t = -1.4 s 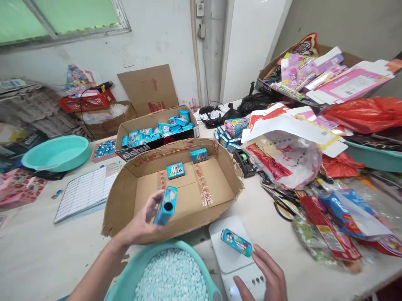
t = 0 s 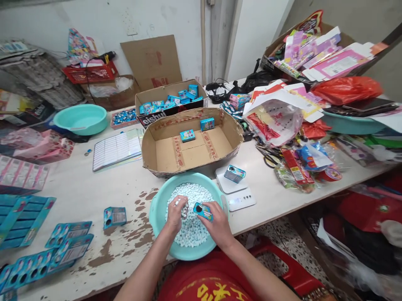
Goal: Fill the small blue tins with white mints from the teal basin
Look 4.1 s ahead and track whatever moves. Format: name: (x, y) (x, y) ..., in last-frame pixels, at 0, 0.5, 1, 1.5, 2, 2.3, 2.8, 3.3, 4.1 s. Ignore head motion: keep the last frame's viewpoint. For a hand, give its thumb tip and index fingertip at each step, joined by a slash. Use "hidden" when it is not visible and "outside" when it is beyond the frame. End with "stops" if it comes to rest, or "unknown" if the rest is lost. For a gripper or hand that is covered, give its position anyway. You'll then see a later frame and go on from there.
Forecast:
small blue tin: (203, 212) (196, 215) (200, 212) (206, 211) (208, 208) (213, 211) (208, 208) (199, 209) (204, 207)
handful of white mints: (183, 209) (187, 205) (191, 203) (198, 203) (201, 202) (197, 208) (192, 214) (187, 201) (196, 199)
left hand: (189, 198)/(188, 202) (184, 190)/(185, 194) (190, 187)/(190, 192) (197, 188)/(197, 193) (198, 187)/(200, 190) (182, 194)/(183, 196) (199, 210)/(196, 214) (186, 187)/(186, 192) (194, 181)/(193, 189)
right hand: (200, 214)/(202, 205) (194, 216)/(193, 208) (197, 215)/(196, 207) (201, 214)/(202, 205) (201, 210)/(203, 204) (206, 213)/(208, 203) (203, 211)/(205, 203) (197, 211)/(195, 203) (201, 209)/(198, 200)

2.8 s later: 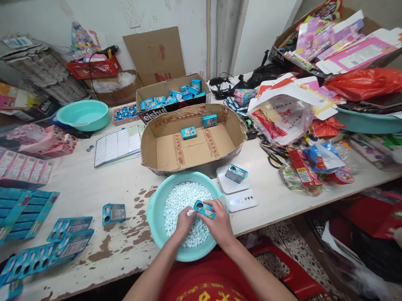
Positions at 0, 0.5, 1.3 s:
small blue tin: (205, 210) (194, 211) (199, 209)
handful of white mints: (190, 213) (183, 201) (192, 201)
left hand: (197, 209)/(193, 213) (182, 187)/(182, 192) (190, 181)/(190, 190)
right hand: (200, 212)/(202, 203) (194, 212)/(192, 203) (197, 209)/(195, 201)

